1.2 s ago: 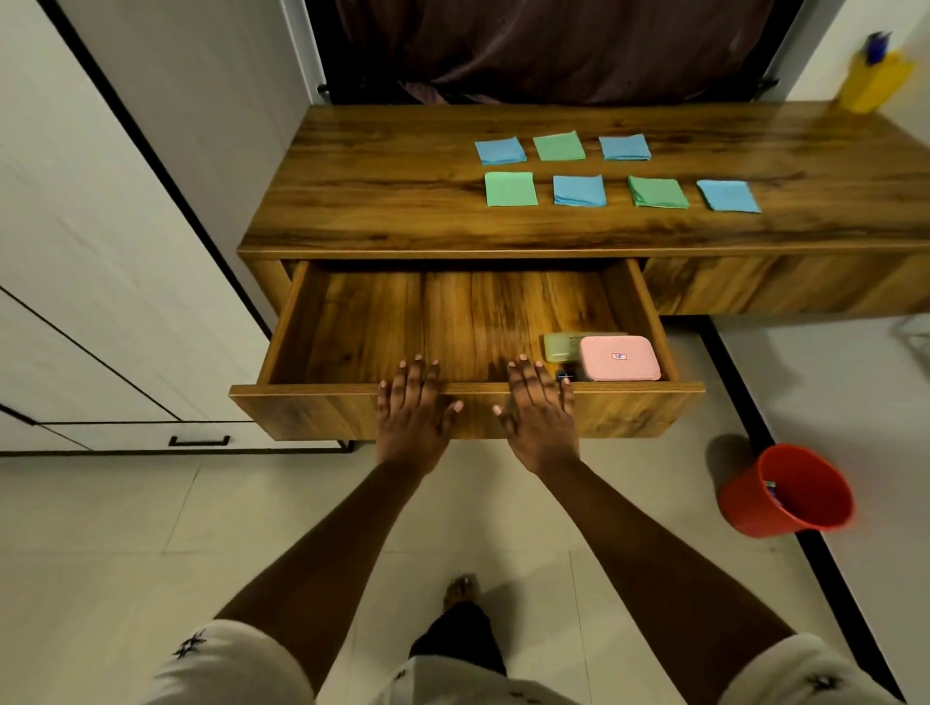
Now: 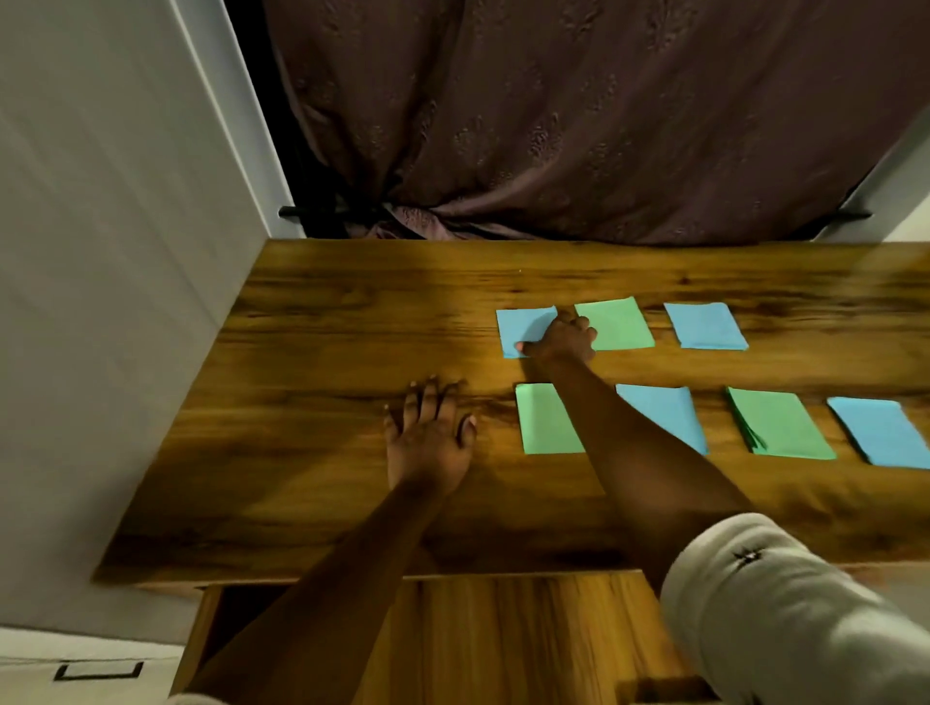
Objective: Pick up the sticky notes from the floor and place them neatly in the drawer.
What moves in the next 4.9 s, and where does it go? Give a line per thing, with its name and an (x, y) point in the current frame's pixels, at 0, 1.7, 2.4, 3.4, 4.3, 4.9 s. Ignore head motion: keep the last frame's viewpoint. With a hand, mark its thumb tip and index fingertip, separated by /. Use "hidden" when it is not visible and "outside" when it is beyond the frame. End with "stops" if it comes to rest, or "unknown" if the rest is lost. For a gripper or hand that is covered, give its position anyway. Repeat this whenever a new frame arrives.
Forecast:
blue sticky note pad: (525, 331) (539, 370) (609, 370) hidden hidden hidden
green sticky note pad: (616, 324) (606, 319) (618, 360) (619, 371) hidden hidden
blue sticky note pad: (706, 326) (706, 326) (706, 326) (714, 317) (507, 422) (461, 434)
left hand: (469, 416)/(453, 380) (500, 361)/(489, 365) (584, 353)/(574, 353) (599, 357)/(585, 357) (484, 400)/(477, 404) (435, 436)/(433, 417)
right hand: (521, 344)/(564, 317) (609, 328)/(627, 325) (633, 365)/(653, 336) (717, 320)/(722, 315) (541, 419)/(573, 386) (508, 427)/(506, 405)

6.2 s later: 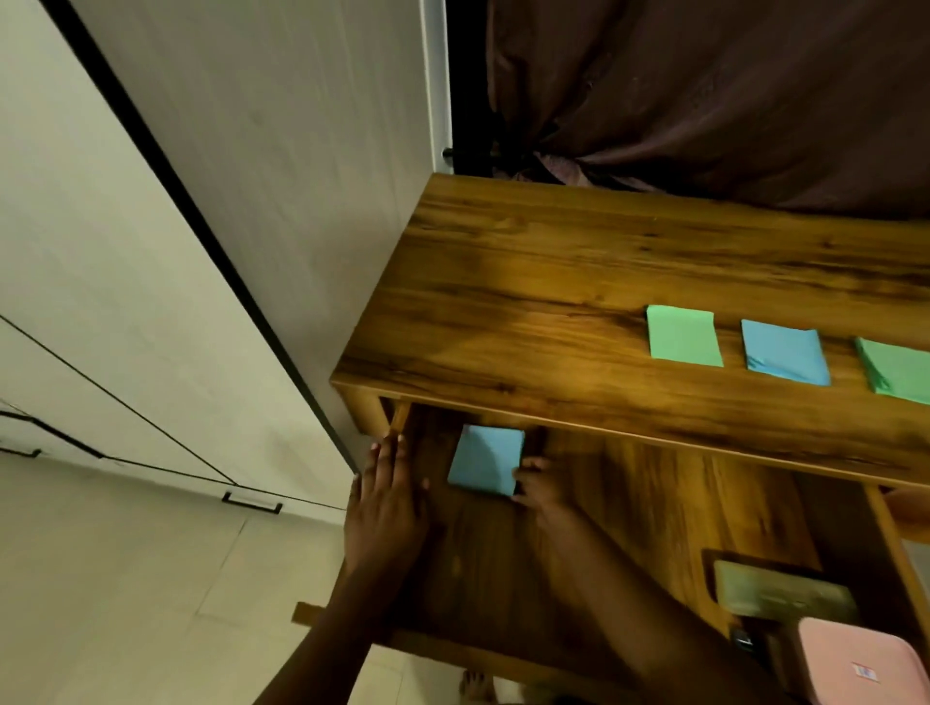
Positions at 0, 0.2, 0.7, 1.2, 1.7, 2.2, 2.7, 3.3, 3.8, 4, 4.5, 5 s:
blue sticky note pad: (487, 459) (468, 434) (449, 431) stops
green sticky note pad: (683, 336) (683, 336) (683, 336) (683, 336) (675, 335) (679, 364) (684, 364) (706, 379) (710, 347) (709, 341) (742, 338) (774, 335)
blue sticky note pad: (785, 352) (785, 352) (785, 352) (785, 352) (785, 352) (785, 352) (780, 351) (817, 342) (765, 363) (762, 363) (776, 370) (780, 361)
left hand: (422, 475)/(396, 431) (420, 481)/(392, 433) (420, 478)/(394, 431) (558, 407)/(566, 382) (612, 384)/(599, 358) (675, 351)/(641, 352) (676, 362)/(663, 342) (687, 374)/(684, 369) (735, 361)/(723, 349) (733, 361)/(730, 347) (748, 364)/(736, 345) (738, 353)/(728, 347)
right hand: (511, 476)/(515, 468) (493, 436)/(494, 432) (476, 444)/(478, 431) (669, 372)/(668, 362) (680, 353)/(685, 297) (709, 349)/(698, 339) (782, 351)/(780, 314) (835, 329)/(841, 334) (793, 351)/(797, 346) (788, 362)/(796, 335) (812, 376)/(804, 360) (825, 371)/(811, 361)

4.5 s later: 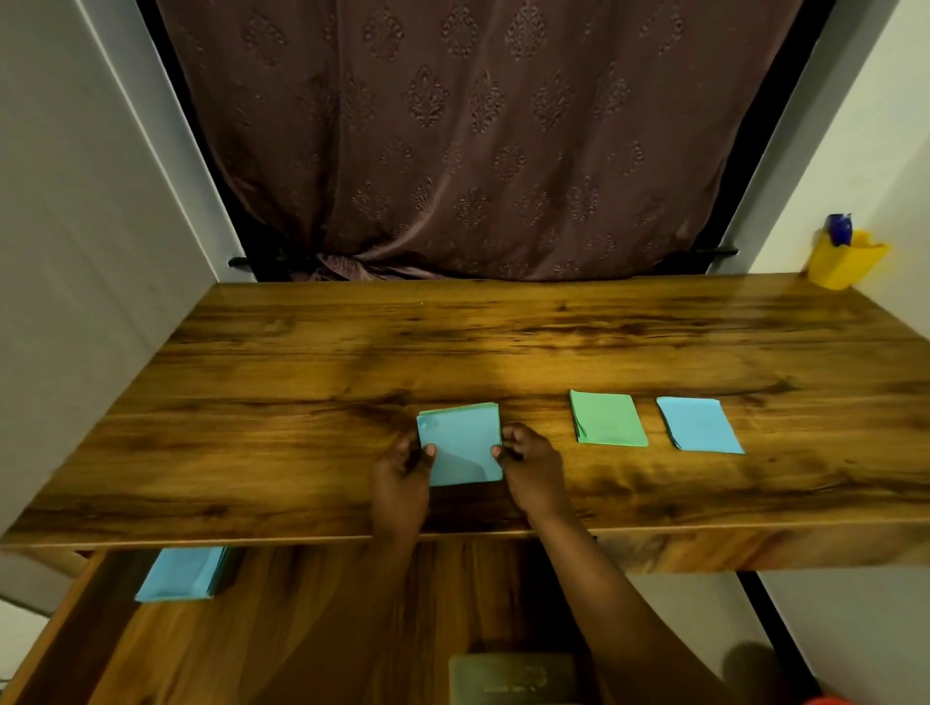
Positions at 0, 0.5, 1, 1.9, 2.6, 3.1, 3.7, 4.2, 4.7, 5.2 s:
green sticky note pad: (441, 416) (472, 408) hidden hidden hidden hidden hidden hidden hidden hidden
blue sticky note pad: (461, 445) (473, 434) (384, 493) (262, 565) stops
green sticky note pad: (607, 417) (607, 417) (607, 417) (607, 417) (607, 417) (607, 417) (599, 417) (602, 459) (604, 462) (598, 466)
blue sticky note pad: (699, 424) (699, 424) (699, 424) (699, 424) (699, 424) (699, 424) (699, 424) (699, 424) (682, 422) (682, 448)
left hand: (432, 444)/(427, 426) (434, 433)/(435, 426) (341, 496)/(340, 479) (48, 696)/(22, 636) (55, 704)/(41, 639) (387, 583)/(389, 531) (534, 480)/(521, 446) (561, 435)/(546, 434) (576, 455)/(571, 445) (569, 461)/(567, 453)
right hand: (496, 443)/(495, 428) (511, 436)/(509, 426) (425, 513)/(419, 503) (296, 582)/(289, 574) (291, 592)/(297, 582) (526, 537)/(525, 527) (602, 435)/(609, 384) (618, 434)/(609, 423) (680, 410)/(672, 392) (689, 434)/(692, 427)

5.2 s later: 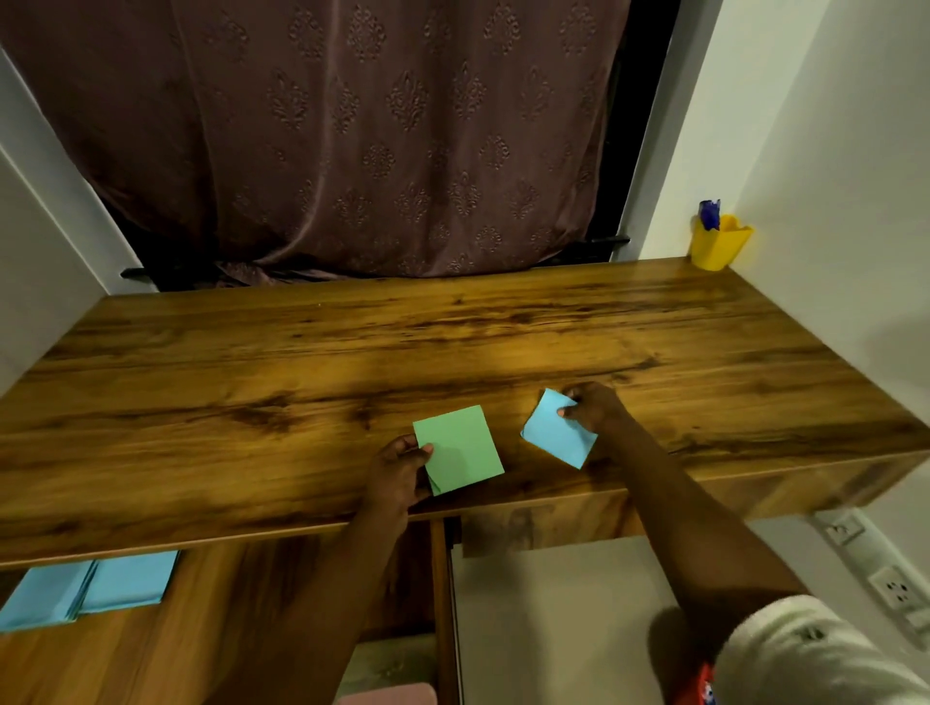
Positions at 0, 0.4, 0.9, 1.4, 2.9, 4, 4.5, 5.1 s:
green sticky note pad: (459, 449) (450, 447) (441, 450) hidden (427, 397) hidden hidden hidden
blue sticky note pad: (559, 427) (496, 433) (476, 441) (467, 443) (426, 431) (49, 673) outside (9, 676)
left hand: (431, 447)/(428, 440) (443, 441)/(444, 432) (444, 435)/(448, 428) (435, 439)/(441, 437) (387, 444)/(386, 430) outside outside outside/(33, 640)
right hand: (558, 413)/(563, 407) (509, 415)/(521, 421) (495, 420)/(510, 412) (505, 425)/(499, 419) (450, 447)/(449, 445) (62, 693)/(82, 673) outside/(18, 695) (131, 573)/(191, 537)

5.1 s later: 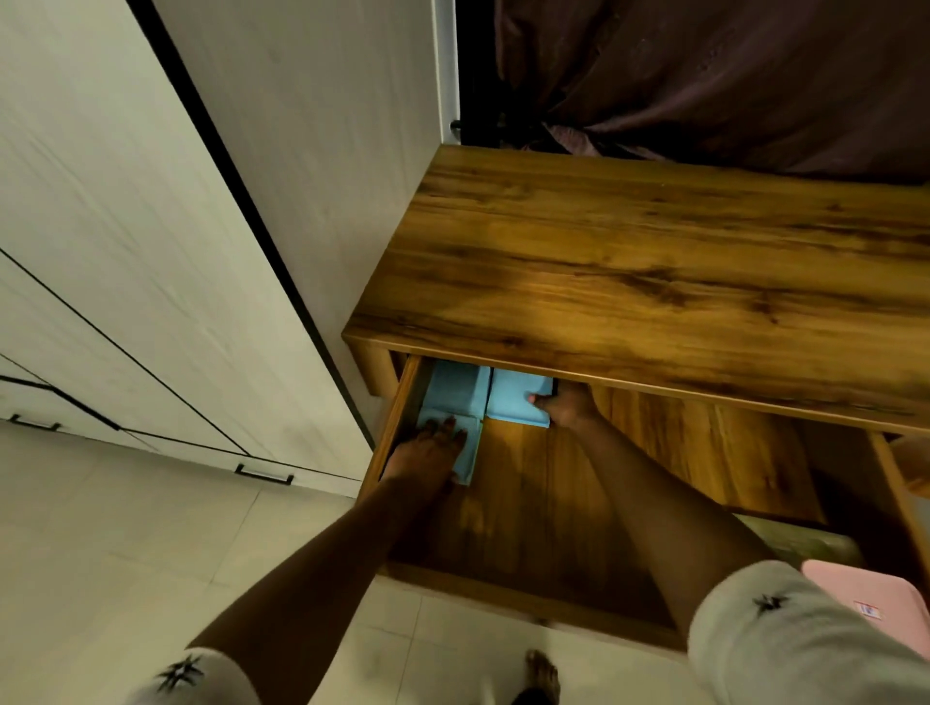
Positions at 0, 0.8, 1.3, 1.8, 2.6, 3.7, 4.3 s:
wooden desk drawer: (625, 501) (625, 501) (625, 501) (625, 501) (625, 501) (613, 476) (608, 410)
left hand: (453, 472)/(466, 424) (463, 480)/(461, 423) (426, 475)/(403, 423) (413, 471)/(401, 426) (409, 472)/(403, 429) (614, 544)/(590, 477) (619, 412)/(610, 346)
right hand: (521, 396)/(551, 381) (514, 387)/(542, 368) (479, 375)/(494, 370) (560, 400)/(573, 387) (534, 493)/(522, 477) (722, 564)/(748, 513) (694, 433)/(717, 365)

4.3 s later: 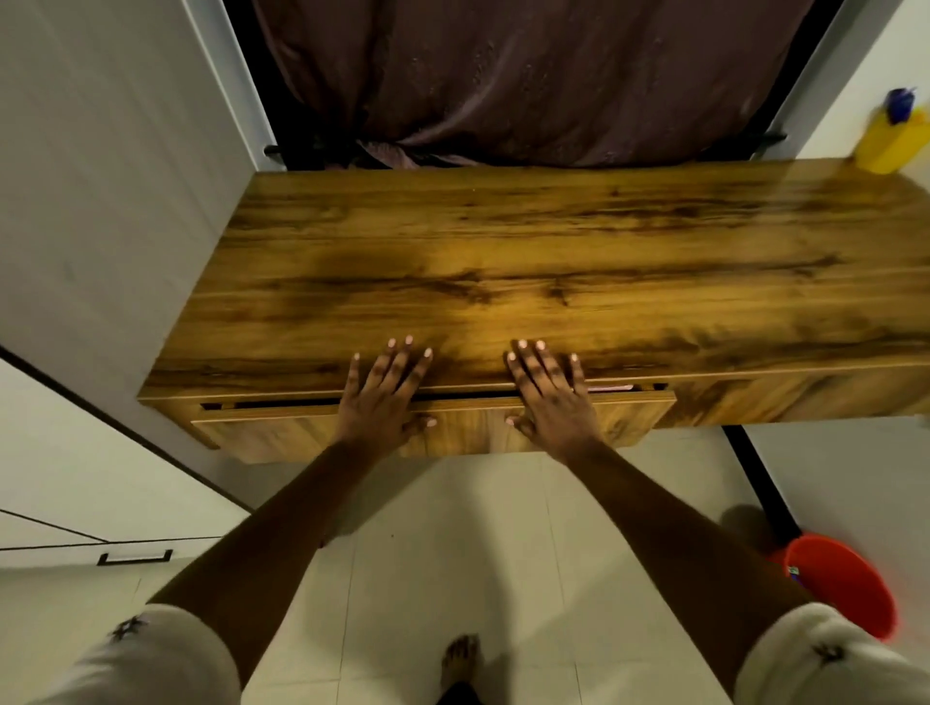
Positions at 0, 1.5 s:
left hand: (435, 417)/(420, 355) (546, 328)/(538, 299)
right hand: (509, 419)/(515, 354) (600, 327)/(604, 300)

